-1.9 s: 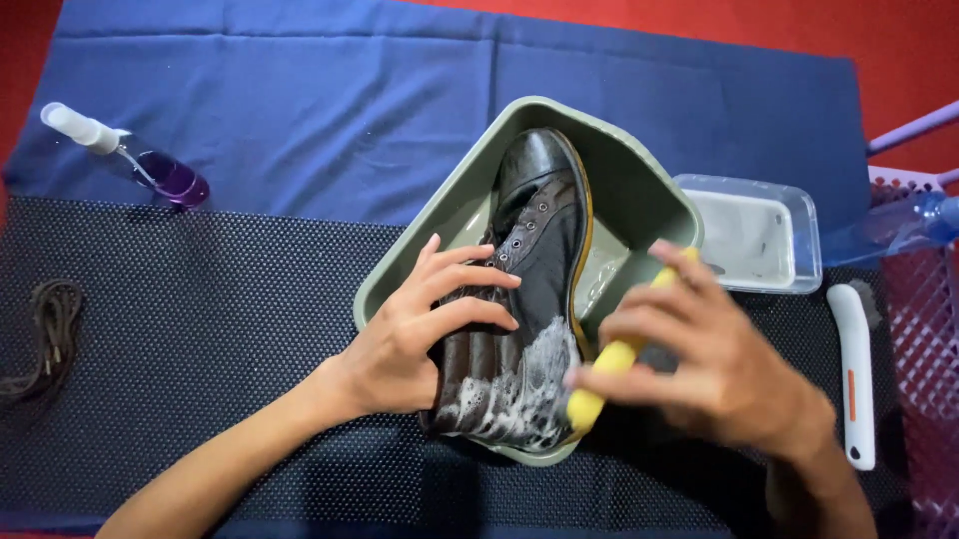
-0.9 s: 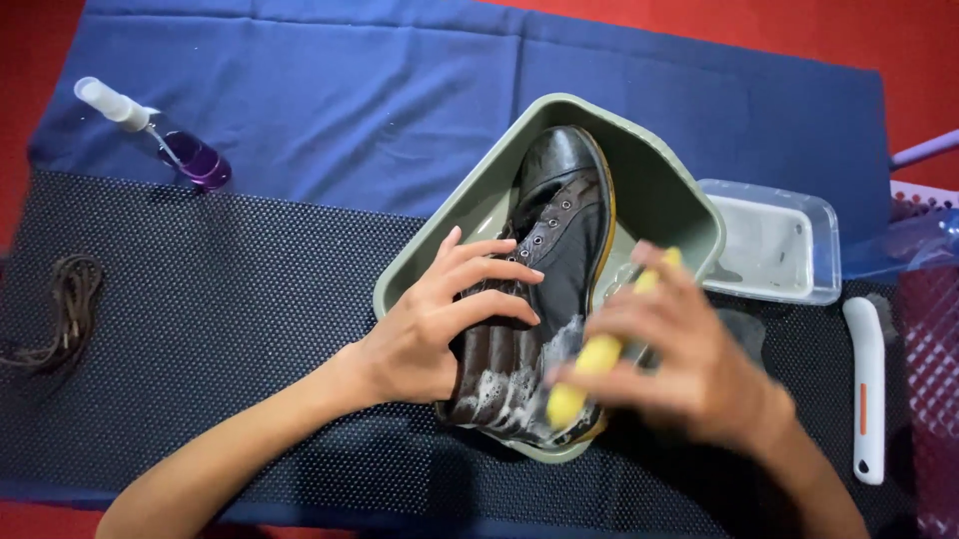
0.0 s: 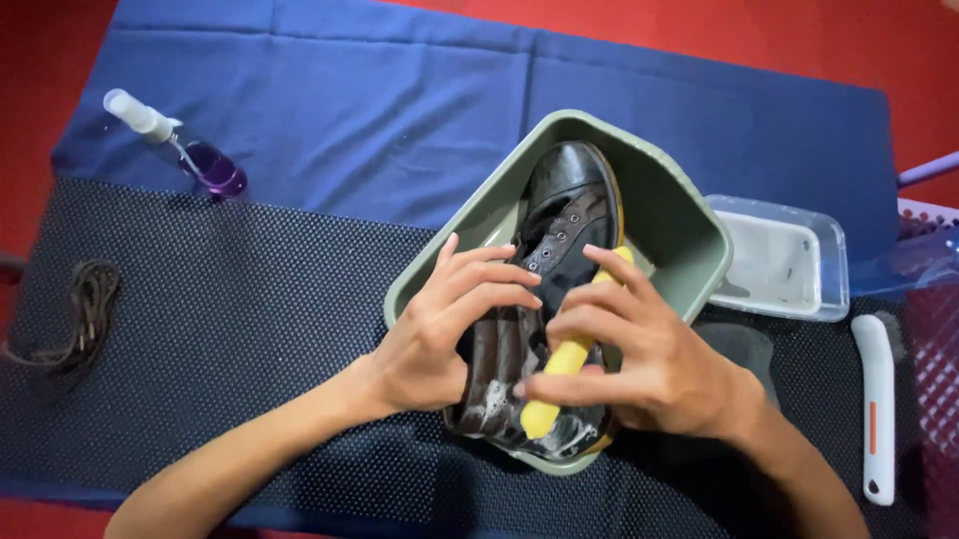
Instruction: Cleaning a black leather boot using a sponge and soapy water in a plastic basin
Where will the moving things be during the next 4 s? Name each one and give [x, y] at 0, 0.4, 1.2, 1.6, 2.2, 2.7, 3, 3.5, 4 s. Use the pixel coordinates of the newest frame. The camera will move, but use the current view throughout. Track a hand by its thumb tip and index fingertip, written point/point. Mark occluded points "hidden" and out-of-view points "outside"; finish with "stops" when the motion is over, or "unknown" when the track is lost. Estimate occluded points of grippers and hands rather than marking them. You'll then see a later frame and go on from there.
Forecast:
yellow scrub brush: [577, 344] [581, 281] [591, 327] [633, 298] [649, 325] [645, 348] [629, 373] [579, 357] [557, 318]
left hand: [521, 348]/[532, 308] [511, 341]/[526, 304] [514, 346]/[517, 280] [491, 339]/[522, 286] [508, 342]/[523, 288] [509, 347]/[525, 292] [503, 340]/[525, 291] [523, 360]/[519, 284] [521, 360]/[512, 278]
right hand: [568, 365]/[527, 363] [561, 319]/[525, 330] [581, 344]/[548, 348] [636, 318]/[582, 337] [666, 323]/[609, 353] [647, 353]/[602, 378] [646, 388]/[583, 394] [587, 384]/[523, 371] [561, 334]/[505, 355]

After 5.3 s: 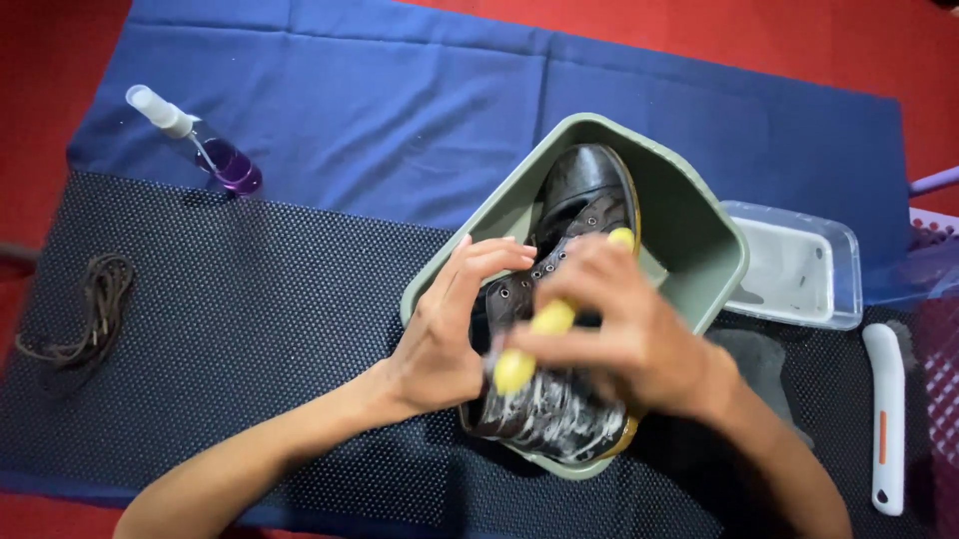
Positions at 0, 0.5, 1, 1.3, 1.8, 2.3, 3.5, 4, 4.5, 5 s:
yellow scrub brush: [562, 311] [567, 336] [587, 399] [566, 433] [622, 455] [597, 450] [678, 471] [675, 477] [704, 446] [679, 373]
left hand: [534, 334]/[523, 265] [533, 346]/[544, 281] [537, 398]/[548, 269] [532, 401]/[554, 280] [542, 395]/[546, 267] [538, 383]/[537, 269] [547, 385]/[549, 293] [548, 388]/[550, 294] [535, 398]/[560, 295] [512, 361]/[558, 282]
right hand: [558, 338]/[506, 338] [531, 367]/[500, 369] [501, 440]/[490, 429] [503, 454]/[483, 452] [535, 464]/[526, 464] [513, 471]/[502, 465] [567, 475]/[566, 471] [576, 484]/[578, 482] [614, 458]/[608, 468] [692, 400]/[630, 403]

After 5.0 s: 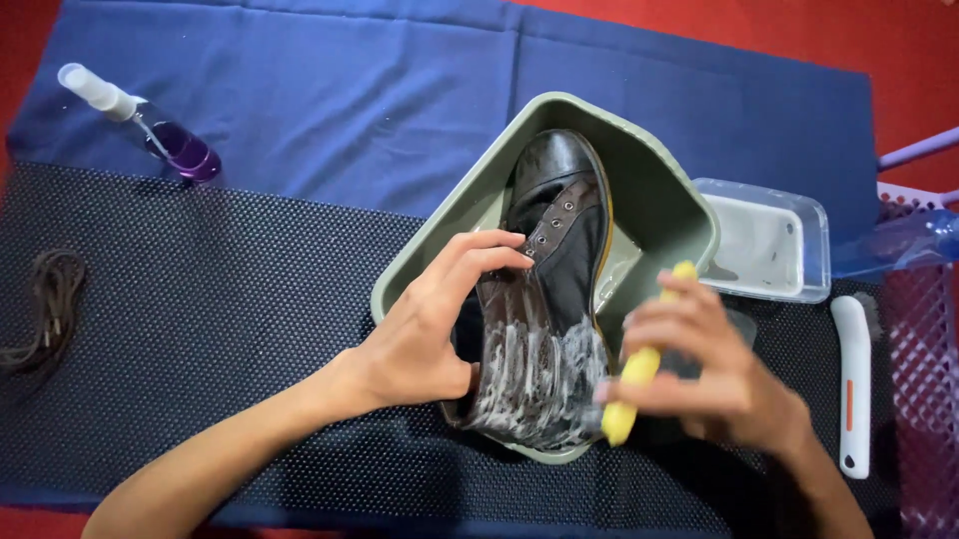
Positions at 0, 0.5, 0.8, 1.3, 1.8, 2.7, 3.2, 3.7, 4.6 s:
yellow scrub brush: [647, 355] [646, 292] [645, 272] [623, 268] [602, 285] [650, 281] [632, 293] [623, 296] [601, 293]
left hand: [482, 350]/[524, 268] [467, 335]/[502, 234] [470, 301]/[509, 235] [488, 305]/[509, 255] [495, 308]/[512, 257] [471, 296]/[509, 258] [473, 299]/[509, 260] [474, 294]/[510, 260] [452, 285]/[496, 267]
right hand: [659, 381]/[601, 386] [652, 308]/[602, 329] [640, 291]/[599, 307] [628, 281]/[571, 301] [611, 286]/[555, 306] [655, 284]/[599, 316] [626, 306]/[580, 308] [616, 300]/[562, 298] [587, 302]/[536, 294]

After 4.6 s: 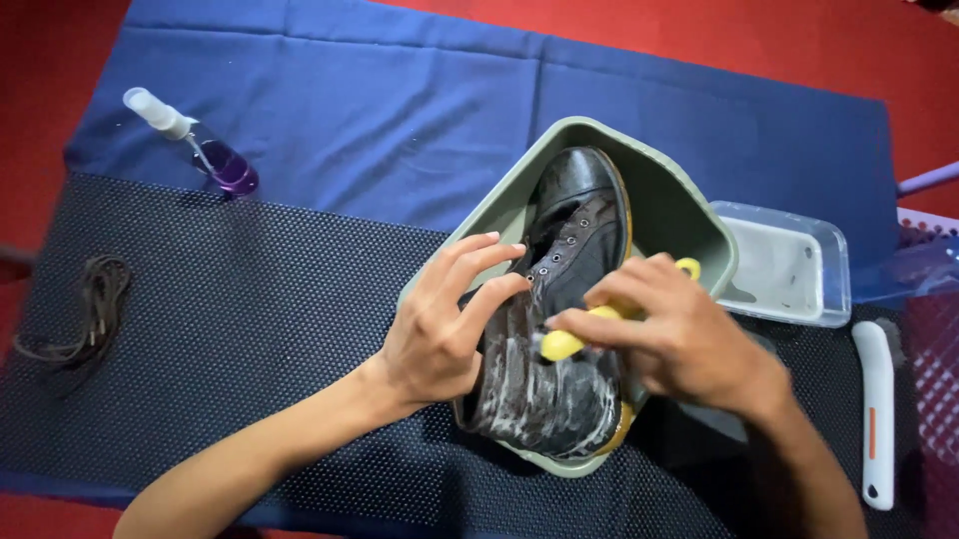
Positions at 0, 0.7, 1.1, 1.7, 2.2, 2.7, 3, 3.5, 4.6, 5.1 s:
yellow scrub brush: [617, 310] [605, 299] [580, 315] [549, 306] [551, 345] [550, 409] [541, 391] [545, 316] [549, 434] [568, 446]
left hand: [475, 298]/[517, 282] [468, 305]/[511, 285] [480, 305]/[506, 278] [475, 307]/[481, 275] [470, 312]/[482, 279] [496, 348]/[507, 304] [489, 342]/[506, 302] [502, 337]/[501, 287] [506, 354]/[519, 295] [515, 365]/[520, 296]
right hand: [603, 319]/[554, 309] [606, 312]/[543, 314] [575, 330]/[525, 323] [550, 301]/[505, 300] [551, 344]/[500, 359] [473, 445]/[474, 434] [494, 415]/[470, 414] [539, 337]/[493, 347] [470, 461]/[457, 443] [488, 463]/[481, 447]

